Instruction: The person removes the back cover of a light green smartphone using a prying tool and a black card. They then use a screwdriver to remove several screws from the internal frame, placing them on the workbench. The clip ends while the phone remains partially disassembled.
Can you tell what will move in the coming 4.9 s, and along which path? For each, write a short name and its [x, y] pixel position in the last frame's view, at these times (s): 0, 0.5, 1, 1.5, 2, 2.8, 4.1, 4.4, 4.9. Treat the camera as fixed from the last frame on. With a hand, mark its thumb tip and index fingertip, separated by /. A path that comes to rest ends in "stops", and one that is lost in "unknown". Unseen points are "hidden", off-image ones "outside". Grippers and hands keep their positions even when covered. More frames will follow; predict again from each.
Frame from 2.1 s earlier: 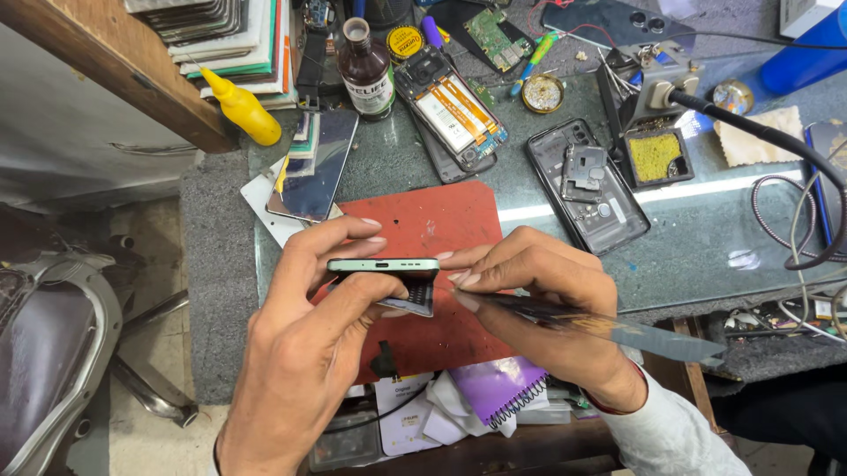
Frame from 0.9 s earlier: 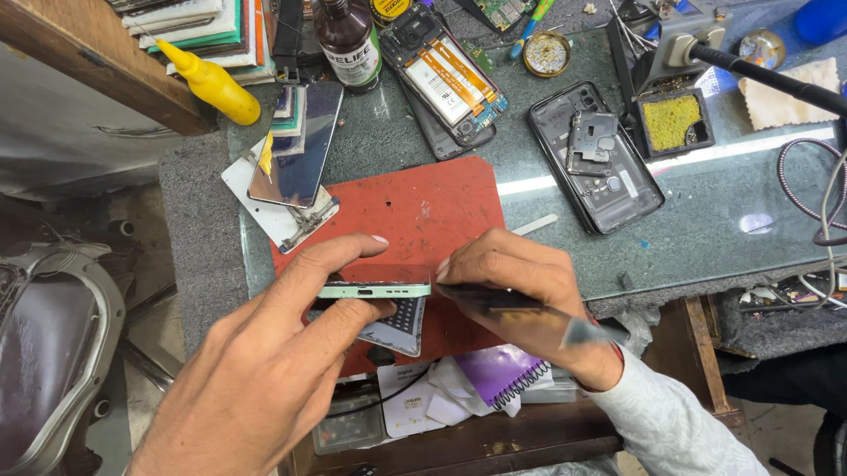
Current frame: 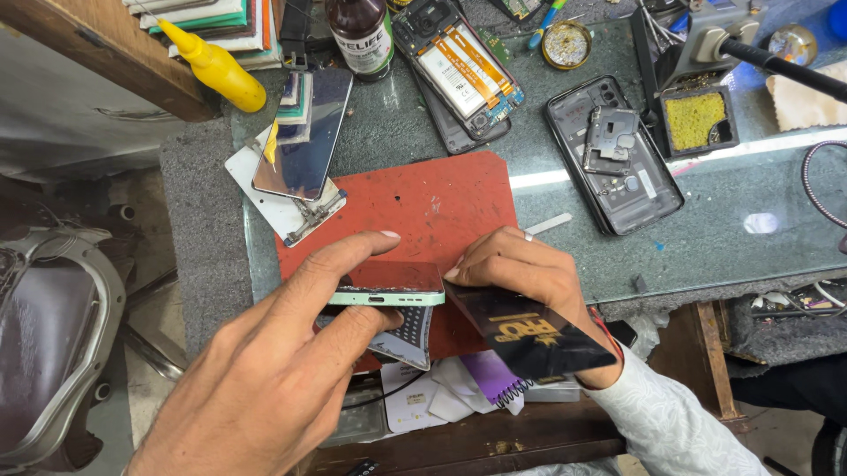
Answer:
light green smartphone: [385, 290] [372, 288] [393, 286] [389, 292] [368, 284] [405, 203] [339, 282] [340, 293] [346, 305]
light green phone back cover with grey inside: [400, 336] [386, 328] [404, 334] [397, 337] [375, 338] [422, 233] [339, 282] [340, 293] [346, 305]
black card with gold print: [529, 332] [487, 315] [537, 322] [498, 324] [456, 305] [423, 136] [425, 249] [419, 212] [407, 196]
left hand: [340, 361]/[365, 325] [341, 348]/[356, 321] [349, 342]/[364, 323] [341, 343]/[343, 342] [332, 341]/[347, 320] [428, 220]/[400, 197] [219, 229]/[310, 184] [218, 227]/[329, 188] [237, 232]/[347, 201]
right hand: [466, 315]/[462, 281] [452, 305]/[456, 282] [461, 299]/[463, 276] [449, 298]/[451, 280] [441, 311]/[439, 274] [475, 204]/[496, 196] [419, 296]/[418, 273] [407, 254]/[409, 240] [394, 244]/[394, 228]

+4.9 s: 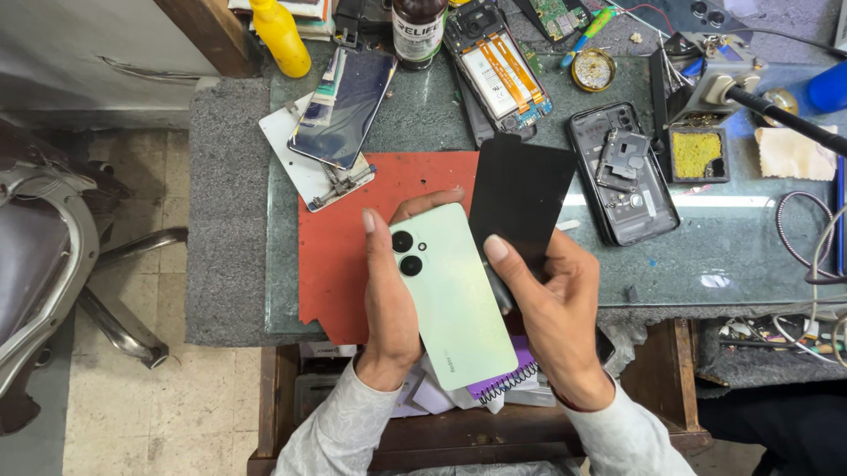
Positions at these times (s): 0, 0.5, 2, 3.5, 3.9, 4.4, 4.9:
light green smartphone: [450, 295] [440, 297] [436, 295] [432, 276] [413, 265] [414, 260] [414, 249]
light green phone back cover with grey inside: [450, 295] [440, 297] [436, 295] [434, 278] [421, 273] [433, 274] [433, 278]
black card with gold print: [520, 205] [500, 171] [525, 99] [492, 158] stops
flat metal prying tool: [500, 290] hidden [502, 196] [452, 92] stops
left hand: [364, 216]/[455, 202] [366, 210]/[463, 210] [376, 193]/[475, 220] [330, 277]/[425, 209] [322, 265]/[418, 198] [338, 264]/[445, 200] [328, 244]/[452, 200]
right hand: [493, 246]/[489, 231] [493, 206]/[489, 186] [500, 157]/[504, 150] [417, 278]/[443, 243] [431, 262]/[453, 252] [433, 258]/[438, 238] [444, 264]/[454, 262]

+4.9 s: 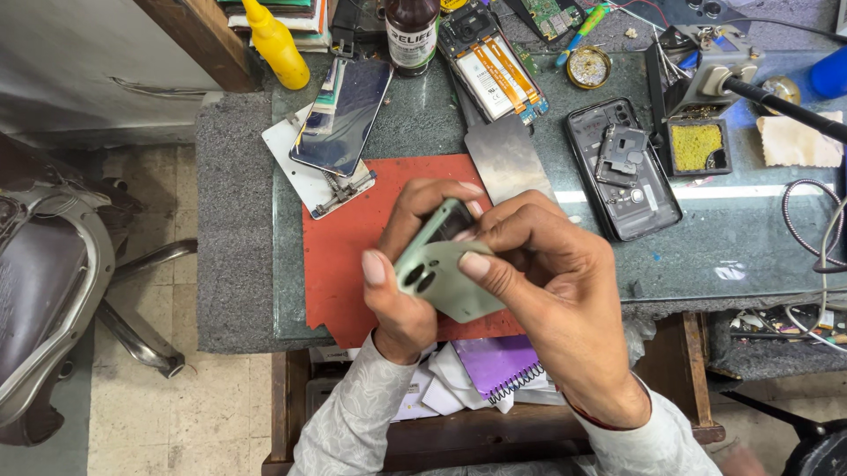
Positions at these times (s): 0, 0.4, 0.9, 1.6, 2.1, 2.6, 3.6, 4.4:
light green smartphone: [437, 254] [437, 249] [436, 244] [433, 246] [428, 252] [425, 262] [375, 269] [325, 269]
light green phone back cover with grey inside: [455, 280] [454, 269] [452, 276] [450, 288] [446, 308] [433, 380] hidden [440, 166]
left hand: [359, 253]/[469, 206] [364, 255]/[471, 203] [359, 251]/[470, 200] [341, 245]/[460, 191] [335, 257]/[451, 190] [305, 241]/[440, 183] [252, 186]/[380, 154] [296, 223]/[273, 171]
right hand: [465, 267]/[474, 264] [459, 271]/[462, 244] [456, 268]/[460, 262] [462, 291]/[455, 280] [458, 309]/[458, 305] [464, 370]/[467, 383] outside [530, 247]/[505, 220]

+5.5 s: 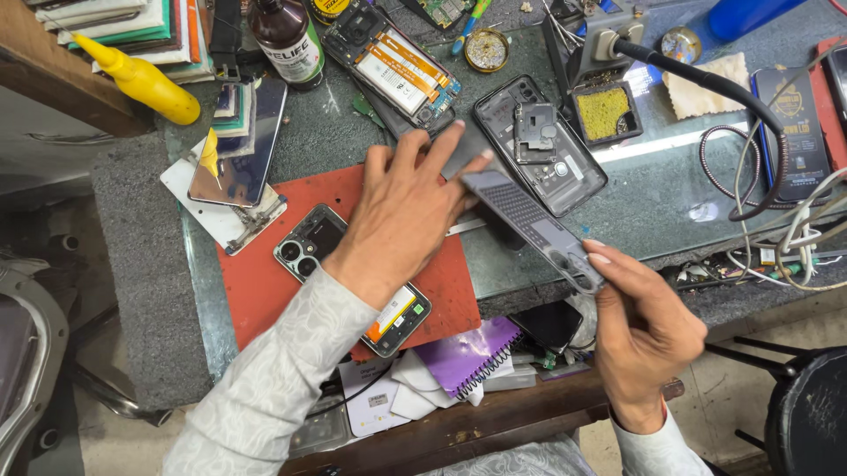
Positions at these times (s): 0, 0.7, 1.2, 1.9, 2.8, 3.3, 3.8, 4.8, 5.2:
light green smartphone: [352, 280] [352, 280] [352, 280] [352, 280] [339, 256] [329, 265] [333, 260] [328, 267] [299, 262]
light green phone back cover with grey inside: [532, 230] [482, 197] [464, 196] [451, 176] [283, 154] stops
flat metal prying tool: [393, 122] hidden hidden hidden [111, 146] stops
small precision screwdriver: hidden hidden hidden hidden hidden hidden hidden [433, 224] [363, 206]
opened black phone with orange flex cables: [393, 66] [393, 66] [393, 66] [362, 56] [216, 75] stops
left hand: [471, 202]/[479, 163] [443, 245]/[437, 236] [336, 181]/[313, 151] [348, 135]/[350, 125] [252, 256]/[247, 211] [245, 271]/[237, 217] [243, 274]/[233, 206] [376, 334]/[343, 236] [372, 295]/[309, 215]
right hand: [600, 268]/[598, 256] [551, 241]/[545, 224] [548, 256]/[518, 225] [551, 254]/[507, 210] [366, 313]/[384, 224] unknown

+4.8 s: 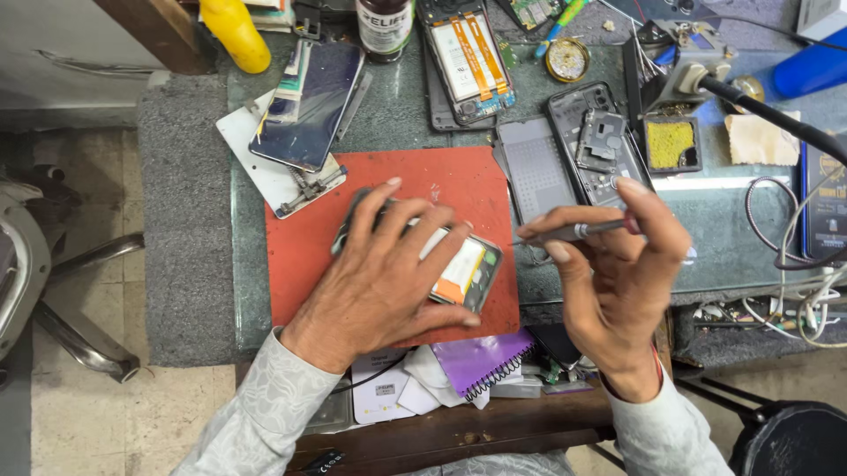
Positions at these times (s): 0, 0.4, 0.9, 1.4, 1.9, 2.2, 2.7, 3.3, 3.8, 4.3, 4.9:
light green smartphone: [423, 254] [396, 244] [396, 246] [392, 247] [386, 251] [382, 249] stops
small precision screwdriver: [580, 231] [501, 201] [476, 205] [471, 202] [466, 199] [458, 196] [454, 194] [516, 190] [486, 215] [477, 209] [473, 210]
left hand: [475, 327]/[458, 226] [476, 289]/[428, 200] [478, 285]/[426, 201] [461, 218]/[459, 197] [460, 217]/[447, 192] [444, 216]/[447, 185] [422, 227]/[437, 181] [447, 224]/[438, 209] [435, 219]/[430, 205] [424, 218]/[419, 207] [428, 222]/[426, 211]
right hand: [555, 240]/[618, 191] [498, 214]/[523, 158] [477, 218]/[480, 164] [491, 210]/[465, 169] [477, 206]/[458, 150] [479, 205]/[451, 151] [456, 214]/[446, 141] [502, 200]/[540, 129] [482, 228]/[496, 168] [464, 223]/[475, 162] [475, 221]/[465, 177]

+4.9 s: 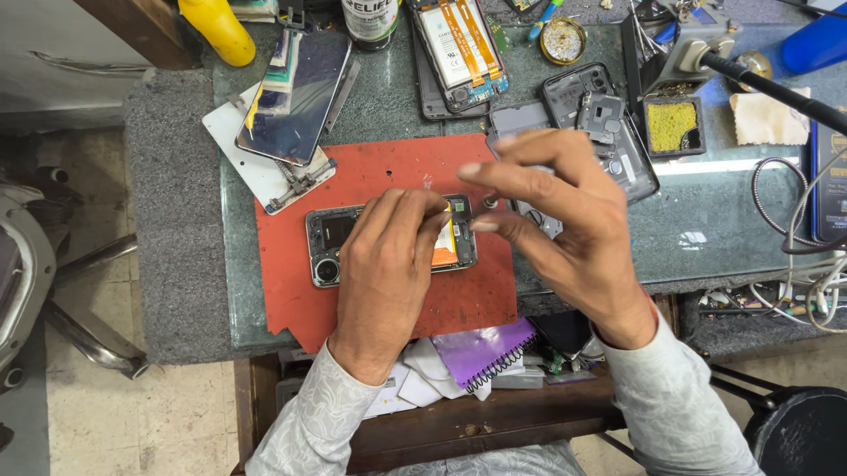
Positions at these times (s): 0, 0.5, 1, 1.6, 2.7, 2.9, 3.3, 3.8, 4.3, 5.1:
small precision screwdriver: [486, 205] [472, 207] [460, 216] [466, 214] [471, 208] [467, 216] [468, 214] [515, 202] [528, 218] [533, 215]
left hand: [438, 218]/[436, 206] [439, 223]/[439, 212] [428, 225]/[440, 206] [438, 224]/[437, 209] [448, 230]/[447, 211] [449, 231]/[447, 211] [450, 232]/[448, 213] [441, 227]/[449, 207] [453, 233]/[450, 216] [435, 180]/[427, 179]
right hand: [487, 216]/[477, 171] [496, 211]/[465, 163] [466, 221]/[455, 176] [482, 216]/[463, 173] [486, 211]/[480, 154] [472, 226]/[469, 179] [482, 220]/[456, 177] [513, 207]/[530, 153] [517, 227]/[543, 174] [528, 221]/[565, 163]

